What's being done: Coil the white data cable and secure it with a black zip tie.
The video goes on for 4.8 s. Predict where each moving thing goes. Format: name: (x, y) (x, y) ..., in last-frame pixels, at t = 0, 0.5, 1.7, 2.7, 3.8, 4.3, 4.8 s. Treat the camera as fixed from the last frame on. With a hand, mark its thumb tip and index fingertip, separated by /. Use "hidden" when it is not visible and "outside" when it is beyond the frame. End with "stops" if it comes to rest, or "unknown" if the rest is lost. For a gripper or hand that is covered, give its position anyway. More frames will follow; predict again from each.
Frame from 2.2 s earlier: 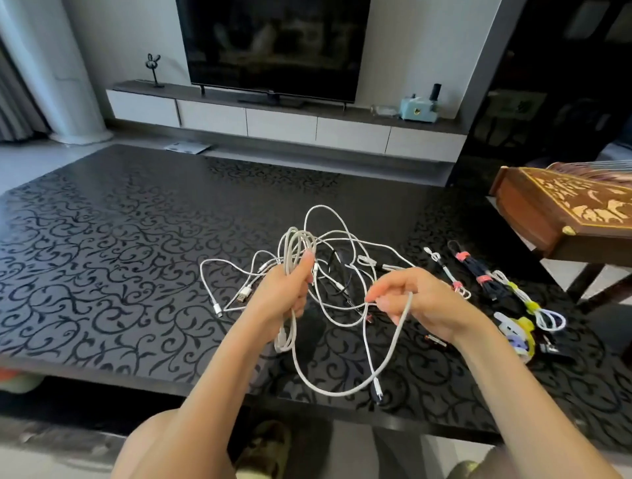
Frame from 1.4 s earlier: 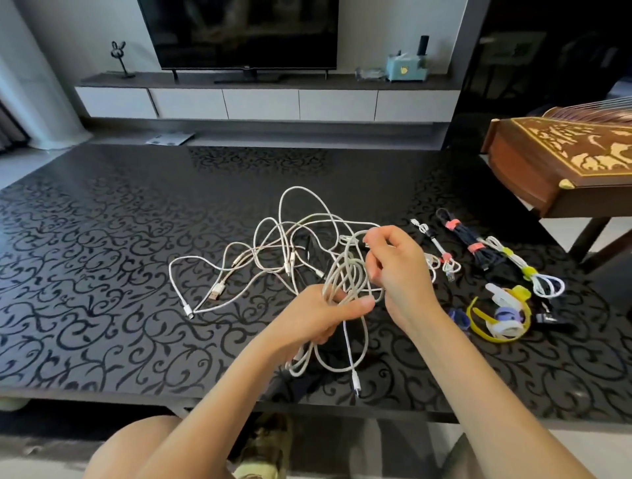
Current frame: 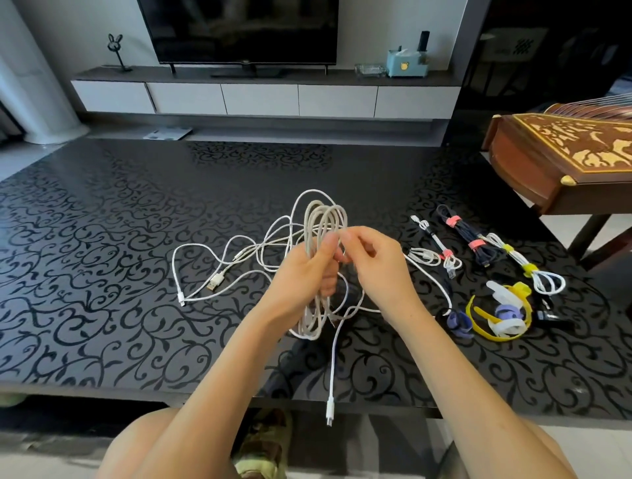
white braided data cable: (319, 267) (212, 216) (183, 229) (274, 247) (258, 238) (160, 229) (270, 271)
left hand: (331, 231)/(338, 259) (178, 164)/(200, 188) (183, 183)/(178, 212) (294, 250)/(299, 230) (263, 208)/(268, 202) (165, 198)/(154, 202) (285, 210)/(303, 257)
right hand: (345, 233)/(331, 247) (352, 220)/(349, 228) (276, 105)/(294, 118) (283, 156)/(284, 162) (271, 194)/(260, 215) (333, 252)/(337, 267) (299, 253)/(299, 240)

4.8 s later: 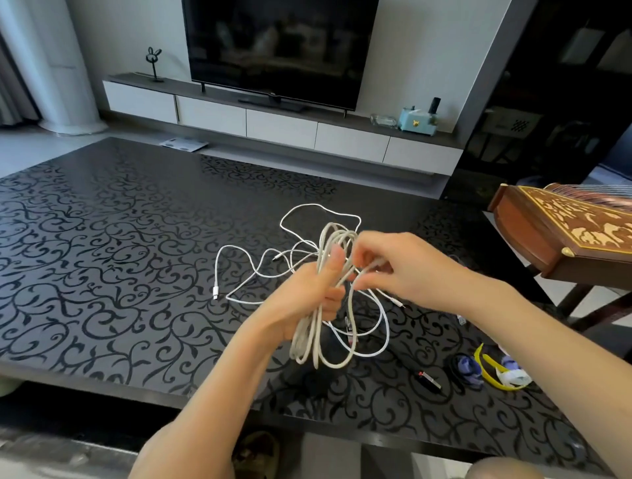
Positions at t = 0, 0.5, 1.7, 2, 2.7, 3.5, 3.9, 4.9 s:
white braided data cable: (324, 294) (341, 303) (386, 347) (353, 309) (397, 351) (423, 366) (408, 352) (412, 347)
black velcro cable tie: (453, 367) (453, 367) (453, 367) (454, 360) (456, 342) (484, 312) (470, 313) hidden
left hand: (353, 243)/(352, 286) (360, 289)/(368, 282) (405, 311)/(397, 330) (361, 271)/(362, 288) (433, 324)/(420, 332) (458, 362)/(443, 352) (442, 339)/(430, 332) (455, 306)/(435, 336)
right hand: (350, 282)/(353, 270) (362, 261)/(373, 238) (442, 285)/(420, 315) (438, 363)/(436, 355) (457, 347)/(460, 353) (484, 299)/(473, 299) (458, 301)/(450, 287) (444, 324)/(440, 335)

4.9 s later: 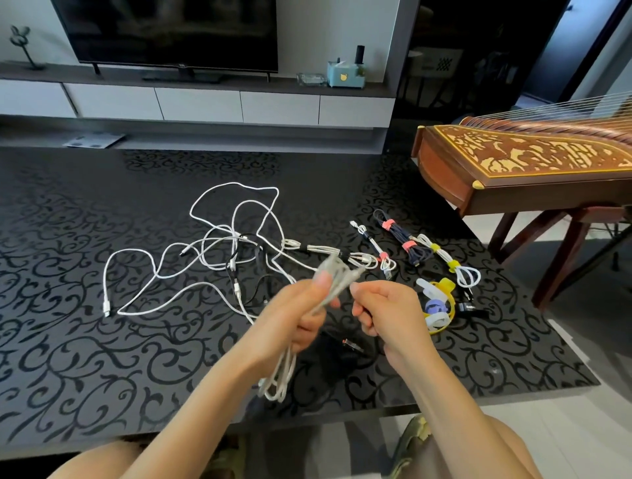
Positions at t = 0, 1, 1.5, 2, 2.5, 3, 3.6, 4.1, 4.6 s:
white braided data cable: (304, 326) (292, 300) (288, 331) (285, 333) (283, 333) (278, 334) (281, 338) (280, 343) (288, 339)
black velcro cable tie: hidden (318, 298) (338, 308) (336, 319) (333, 323) (327, 328) (326, 328) (315, 324) (325, 320)
left hand: (338, 272)/(335, 305) (292, 264)/(294, 290) (325, 288)/(333, 292) (329, 301)/(329, 312) (325, 310)/(323, 321) (321, 311)/(307, 328) (331, 330)/(311, 338) (307, 316)/(309, 318) (326, 302)/(338, 309)
right hand: (354, 288)/(349, 300) (329, 312)/(326, 299) (341, 290)/(327, 289) (334, 296)/(327, 293) (333, 300)/(325, 301) (334, 303)/(328, 300) (334, 301)/(325, 308) (327, 304)/(326, 310) (340, 293)/(335, 301)

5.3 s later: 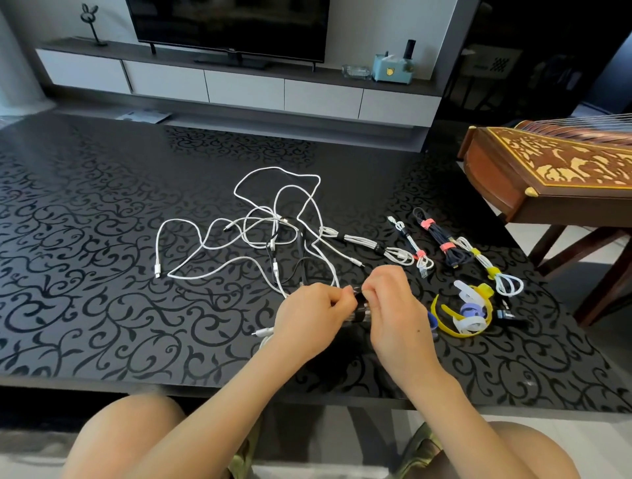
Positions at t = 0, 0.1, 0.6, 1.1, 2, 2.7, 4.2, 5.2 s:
white braided data cable: (316, 324) (312, 322) (283, 318) (341, 294) (340, 294) (347, 285) (380, 287) (348, 301)
black velcro cable tie: (359, 304) (356, 297) (360, 284) (368, 283) (366, 282) (371, 278) (388, 267) (360, 282)
left hand: (350, 281)/(327, 314) (346, 276)/(329, 313) (356, 287)/(360, 281) (357, 266)/(370, 250) (365, 276)/(365, 266) (368, 275)/(359, 263) (361, 254)/(361, 274) (339, 264)/(337, 279)
right hand: (371, 288)/(366, 294) (370, 280)/(366, 286) (365, 281)/(365, 292) (376, 280)/(386, 277) (374, 294)/(379, 284) (380, 286)/(390, 282) (402, 270)/(418, 265) (378, 307)/(364, 287)

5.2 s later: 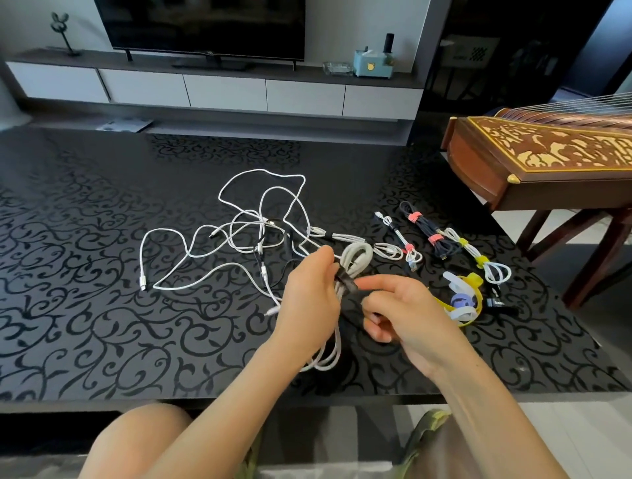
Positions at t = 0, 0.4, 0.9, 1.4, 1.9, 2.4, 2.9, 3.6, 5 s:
white braided data cable: (336, 301) (358, 303) (349, 307) (339, 299) (350, 293) (352, 360) (320, 350) (332, 360) (317, 271)
black velcro cable tie: (347, 281) (363, 280) (360, 283) (354, 282) (357, 286) (369, 355) (362, 354) (354, 353) (319, 296)
left hand: (325, 264)/(323, 280) (354, 280)/(348, 291) (354, 275)/(354, 288) (348, 274)/(358, 309) (351, 282)/(350, 310) (370, 360)/(351, 375) (343, 331)/(347, 340) (338, 346)/(336, 370) (329, 245)/(341, 264)
right hand: (366, 305)/(351, 286) (365, 278)/(367, 307) (367, 281)/(372, 309) (360, 283)/(353, 307) (355, 298)/(357, 322) (354, 335)/(345, 317) (337, 332)/(339, 327) (333, 370)/(331, 339) (506, 311)/(502, 286)

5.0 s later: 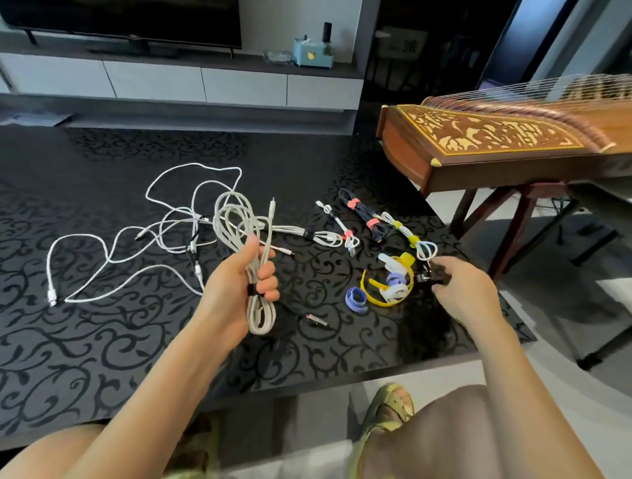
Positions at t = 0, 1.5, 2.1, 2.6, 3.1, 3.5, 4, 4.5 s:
white braided data cable: (249, 265) (324, 255) (297, 245) (276, 286) (262, 302) (235, 303) (265, 280) (246, 307)
black velcro cable tie: (253, 289) hidden hidden hidden hidden (231, 336) hidden hidden
black velcro cable tie: (433, 278) (444, 224) (360, 248) (296, 301) (259, 332) (263, 277) (252, 279) hidden
bunch of colourful cable ties: (391, 279) (358, 289) (363, 267) stops
left hand: (259, 236)/(273, 254) (346, 260)/(346, 263) (338, 267)/(321, 251) (291, 320)/(294, 291) (280, 341)/(274, 305) (221, 262)/(270, 291) (252, 276)/(259, 301) (259, 267)/(271, 323)
right hand: (435, 284)/(431, 262) (443, 238)/(436, 233) (367, 264)/(347, 229) (295, 317)/(274, 303) (270, 335)/(274, 336) (280, 285)/(281, 285) (265, 286)/(260, 294) (272, 275)/(271, 298)

